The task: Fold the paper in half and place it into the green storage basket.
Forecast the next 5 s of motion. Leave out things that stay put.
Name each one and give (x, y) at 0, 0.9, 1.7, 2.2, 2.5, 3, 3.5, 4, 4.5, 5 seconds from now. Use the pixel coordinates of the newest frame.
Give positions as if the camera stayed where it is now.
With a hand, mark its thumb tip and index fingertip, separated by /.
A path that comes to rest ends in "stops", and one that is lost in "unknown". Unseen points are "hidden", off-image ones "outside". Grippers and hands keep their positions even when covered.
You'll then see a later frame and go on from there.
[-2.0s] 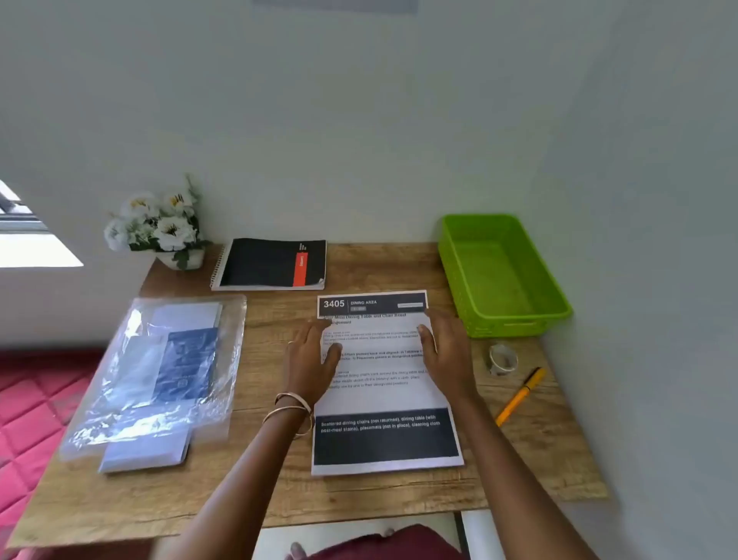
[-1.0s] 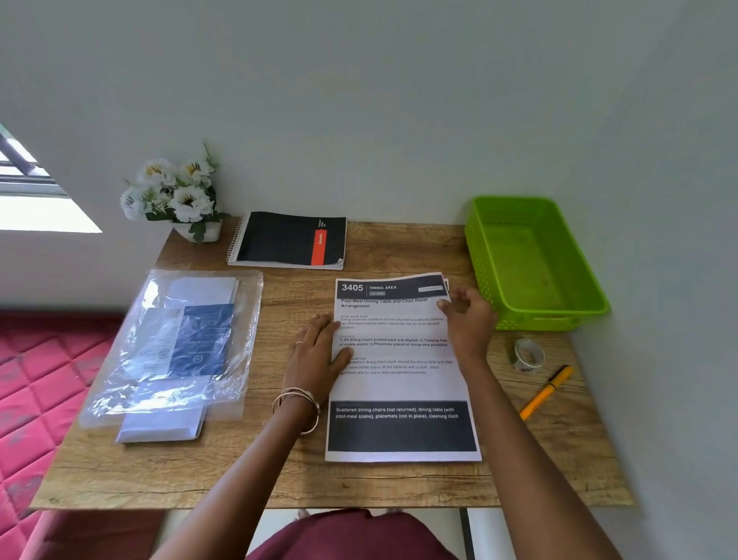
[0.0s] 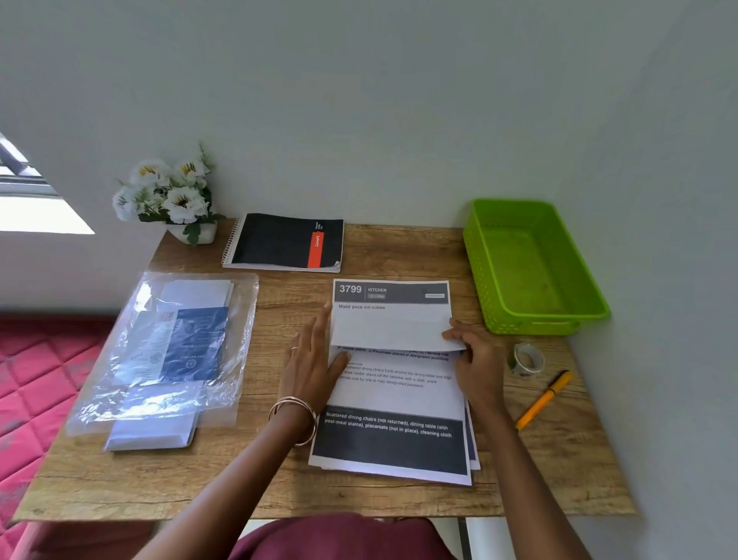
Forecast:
printed paper sheet numbered 3405: (394, 393) (393, 393) (394, 392) (390, 369) (392, 366) (396, 368) (396, 367) (390, 344) (384, 341) (379, 346)
left hand: (345, 352)/(322, 304) (349, 356)/(347, 329) (353, 372)/(355, 338) (327, 333)/(350, 331) (354, 395)/(353, 332) (354, 394)/(363, 346) (355, 387)/(359, 346) (327, 334)/(350, 330) (339, 349)/(329, 304) (340, 350)/(352, 327)
right hand: (468, 358)/(447, 335) (434, 349)/(444, 326) (401, 471)/(384, 402) (426, 387)/(419, 367) (382, 405)/(394, 376) (435, 416)/(434, 396) (439, 427)/(421, 398) (449, 346)/(443, 331) (433, 330)/(429, 320) (389, 360)/(401, 332)

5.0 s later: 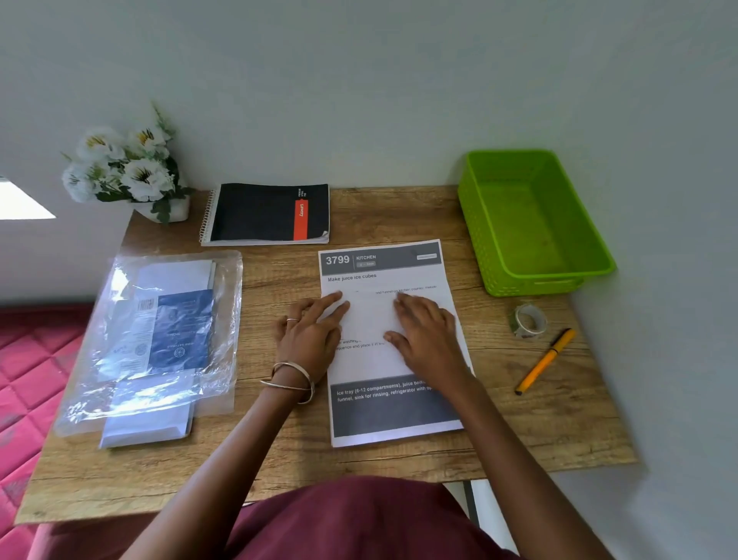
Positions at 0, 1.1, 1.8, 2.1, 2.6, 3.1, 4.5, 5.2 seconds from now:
printed paper sheet numbered 3405: (376, 318) (383, 306) (380, 329) (373, 330) (382, 328) (369, 334) (288, 356) (288, 356)
left hand: (336, 326)/(347, 300) (332, 297)/(335, 291) (330, 355)/(326, 322) (331, 356)/(328, 333) (332, 357)/(329, 335) (234, 398)/(242, 386) (125, 447)/(113, 396) (113, 421)/(115, 398)
right hand: (387, 332)/(398, 302) (440, 296)/(438, 298) (434, 323)/(439, 307) (396, 348)/(397, 330) (427, 344)/(423, 328) (384, 361)/(384, 349) (153, 409)/(155, 412) (180, 422)/(157, 413)

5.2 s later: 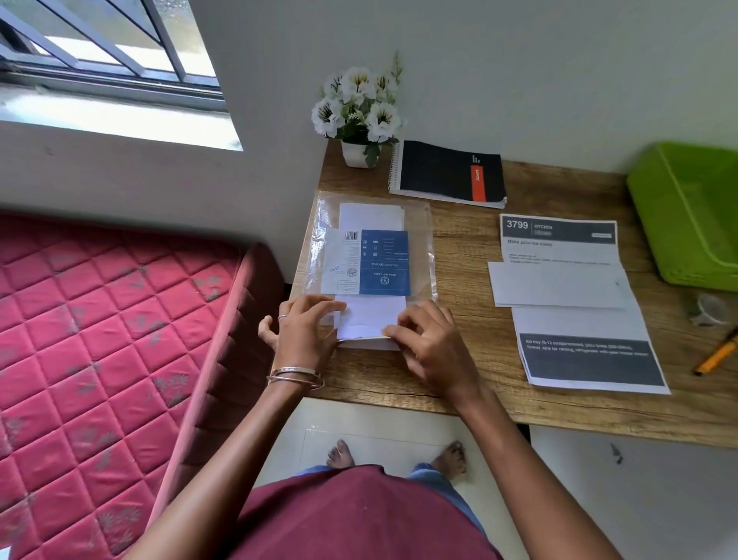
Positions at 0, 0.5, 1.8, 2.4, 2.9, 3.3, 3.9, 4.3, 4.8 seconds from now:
white envelope with yellow flap: (371, 300) (371, 303) (513, 269) (545, 279) (563, 295) (565, 306) (554, 284) (534, 285) (536, 286)
left hand: (337, 326)/(347, 307) (335, 324)/(346, 307) (515, 307)/(497, 242) (567, 248)/(567, 253) (560, 248)/(577, 258) (579, 257)/(576, 265) (553, 242)/(559, 254) (569, 275)/(559, 239) (542, 327)/(571, 234)
right hand: (403, 336)/(391, 324) (399, 334)/(390, 327) (625, 251)/(601, 235) (640, 277)/(665, 270) (683, 288)/(685, 273) (670, 301)/(672, 272) (637, 286)/(624, 262) (604, 295)/(604, 265) (593, 295)/(597, 262)

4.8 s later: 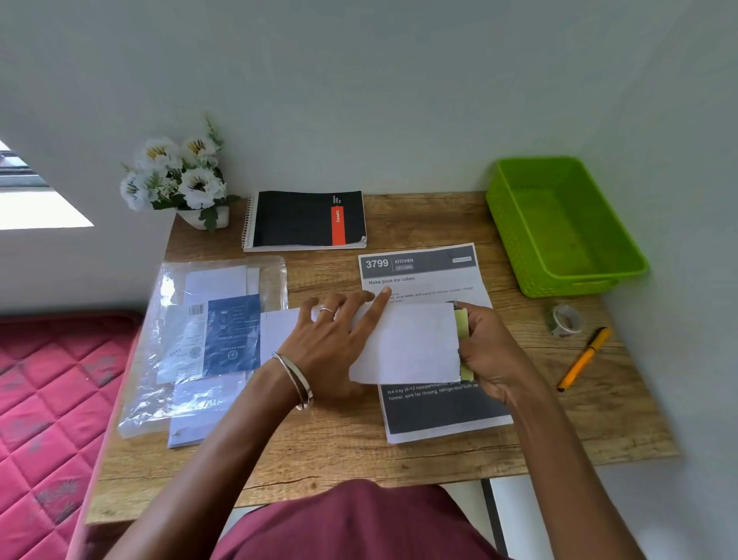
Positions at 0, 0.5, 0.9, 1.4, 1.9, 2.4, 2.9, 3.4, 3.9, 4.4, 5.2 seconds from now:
printed paper sheet numbered 3405: (341, 382) (341, 382) (341, 382) (439, 323) (442, 304) (489, 274) (478, 301) (473, 309) (440, 318) hidden hidden
white envelope with yellow flap: (363, 344) (357, 351) (353, 342) (320, 333) (317, 335) (309, 337) (303, 338) (305, 338) (318, 343) (331, 348) (331, 351)
left hand: (378, 386)/(386, 285) (362, 388)/(382, 294) (385, 366)/(377, 294) (353, 359)/(341, 291) (350, 363)/(339, 290) (351, 358)/(330, 286) (347, 360)/(326, 284) (346, 367)/(329, 286) (365, 374)/(343, 288) (380, 378)/(356, 292) (374, 385)/(354, 293)
right hand: (424, 342)/(419, 308) (431, 344)/(418, 321) (427, 329)/(424, 323) (443, 328)/(484, 315) (470, 303)/(477, 299) (525, 302)/(532, 287) (519, 315)/(523, 301) (508, 311)/(508, 301) (448, 314)/(461, 304) (392, 343)/(400, 329) (397, 339)/(398, 315)

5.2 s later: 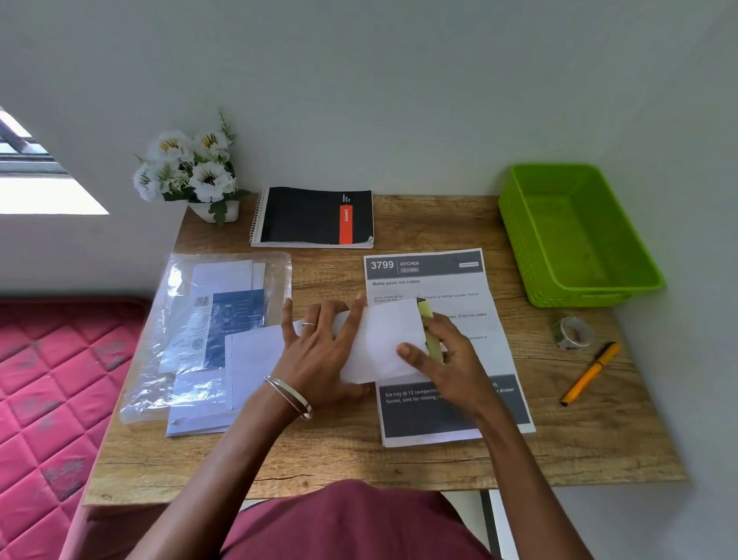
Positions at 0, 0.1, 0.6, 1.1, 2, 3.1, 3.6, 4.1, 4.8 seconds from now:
white envelope with yellow flap: (330, 351) (326, 351) (323, 362) (327, 361) (317, 257) (410, 335) (402, 339) stops
small roll of tape: (573, 333) (573, 333) (573, 333) (573, 333) (573, 333) (573, 333) (573, 333) (588, 329) (578, 328)
left hand: (371, 387)/(356, 293) (369, 386)/(353, 293) (376, 394)/(366, 297) (379, 396)/(373, 300) (307, 238)/(302, 226) (324, 342)/(318, 317) (333, 351)/(353, 320) (442, 356)/(452, 341) (517, 331)/(516, 319)
right hand: (396, 343)/(399, 318) (427, 320)/(425, 308) (407, 347)/(420, 326) (412, 329)/(414, 323) (409, 324)/(409, 303) (473, 320)/(489, 306) (457, 343)/(459, 329) (571, 351)/(577, 337) (547, 346)/(547, 336)

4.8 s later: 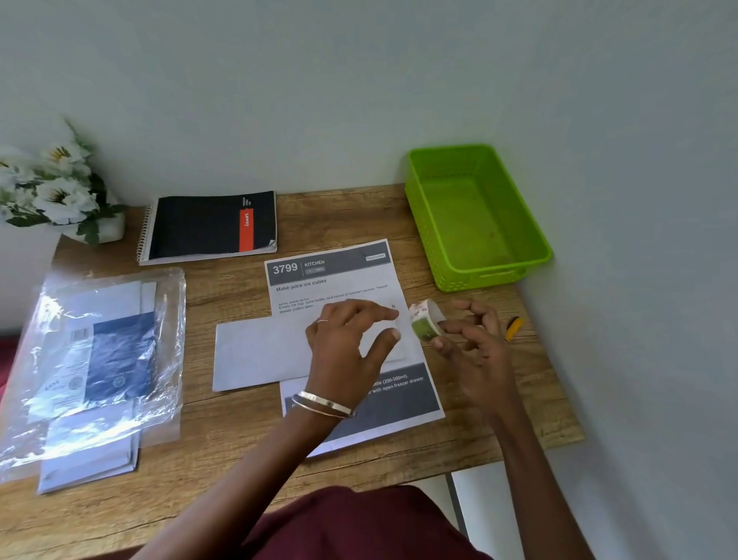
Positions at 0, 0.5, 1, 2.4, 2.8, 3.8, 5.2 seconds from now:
small roll of tape: (427, 320) (378, 334) (342, 338) (464, 317) stops
small piece of tape: hidden hidden hidden (315, 329) (322, 336) (380, 321) (384, 315)
left hand: (396, 325)/(398, 312) (370, 338)/(362, 320) (336, 333)/(329, 328) (302, 331)/(312, 334) (313, 338)/(322, 341) (344, 319)/(348, 316) (370, 310)/(368, 306)
right hand: (430, 335)/(431, 325) (389, 351)/(388, 338) (352, 355)/(347, 337) (456, 334)/(468, 320) (325, 358)/(334, 348) (386, 320)/(385, 314) (396, 314)/(384, 302)

